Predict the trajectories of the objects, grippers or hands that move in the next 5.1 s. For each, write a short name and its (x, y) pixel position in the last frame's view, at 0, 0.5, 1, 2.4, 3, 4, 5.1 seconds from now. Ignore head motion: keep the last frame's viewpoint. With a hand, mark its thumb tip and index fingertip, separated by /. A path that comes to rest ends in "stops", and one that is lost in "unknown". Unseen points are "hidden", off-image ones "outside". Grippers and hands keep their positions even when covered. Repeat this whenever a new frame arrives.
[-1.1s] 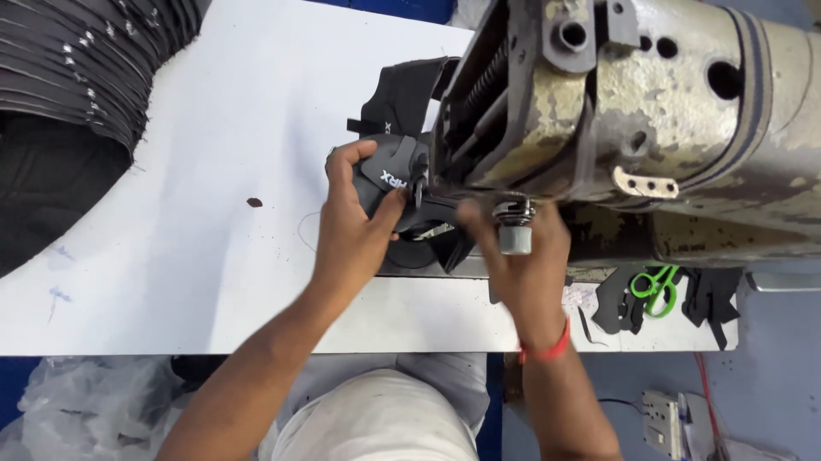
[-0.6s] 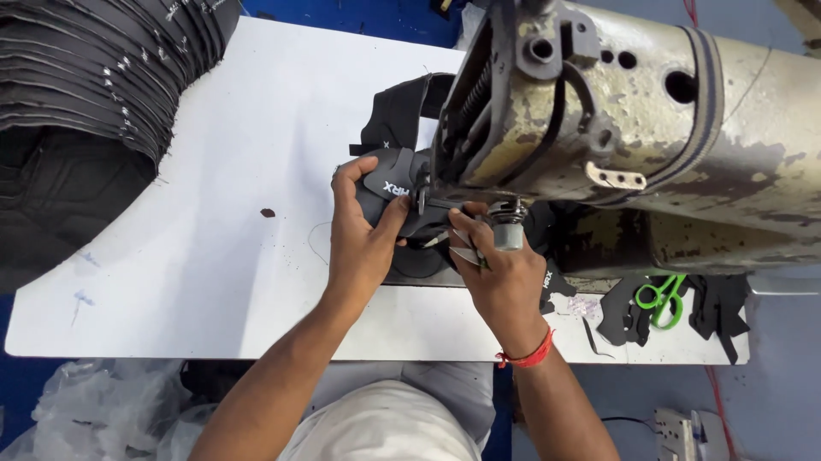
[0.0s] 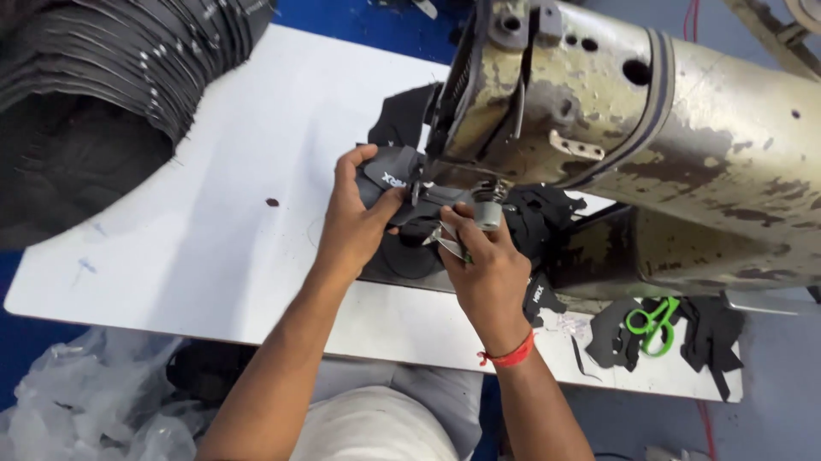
black shoe upper with HRX logo: (408, 209) (404, 205) (407, 195) (399, 230) (399, 230) (371, 219) (404, 192)
black shoe upper: (404, 118) (404, 118) (404, 118) (404, 118) (318, 152) (306, 92) (329, 45)
small thread snips: (450, 245) (450, 243) (445, 243) (521, 279) (478, 314) hidden hidden
left hand: (405, 188)/(377, 151) (406, 188)/(380, 146) (408, 180)/(386, 138) outside/(66, 187) (284, 204)/(316, 199) (317, 184)/(290, 170) (301, 133)/(261, 90)
right hand: (449, 245)/(448, 213) (444, 240)/(446, 208) (439, 245)/(444, 206) (489, 255)/(498, 262) (497, 283)/(475, 272) (346, 199)/(378, 188) (335, 219)/(376, 205)

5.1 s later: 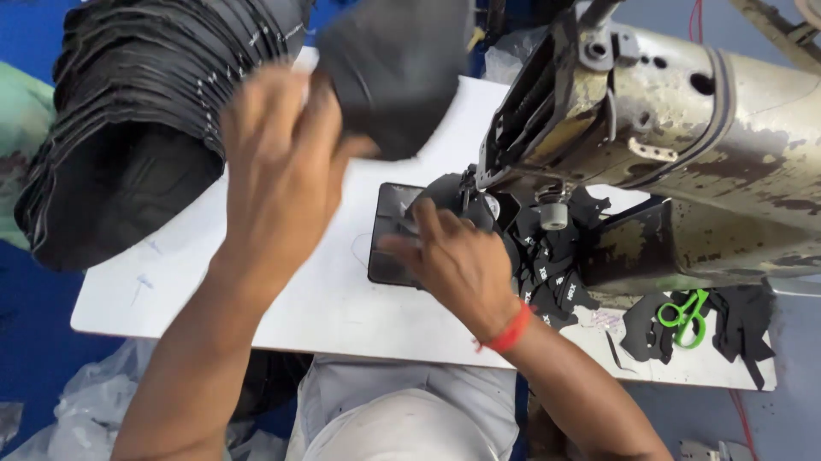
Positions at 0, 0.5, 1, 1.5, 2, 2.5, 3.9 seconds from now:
black shoe upper with HRX logo: (452, 205) (460, 241) (456, 241) (456, 244) (454, 249) (453, 248) (462, 250)
small thread snips: hidden (538, 259) (530, 250) (522, 241) (515, 232) (504, 239) (553, 261)
left hand: (373, 157)/(343, 121) (434, 261)/(436, 197) (448, 247)/(435, 204) (451, 236)/(429, 207) (448, 229)/(428, 211) (447, 238)/(436, 210) (457, 242)/(435, 208)
right hand: (390, 235)/(427, 219) (515, 262)/(504, 235) (516, 262)/(516, 263) (515, 238)/(500, 230) (480, 227)/(495, 251) (463, 242)/(491, 249) (529, 231)/(521, 232)

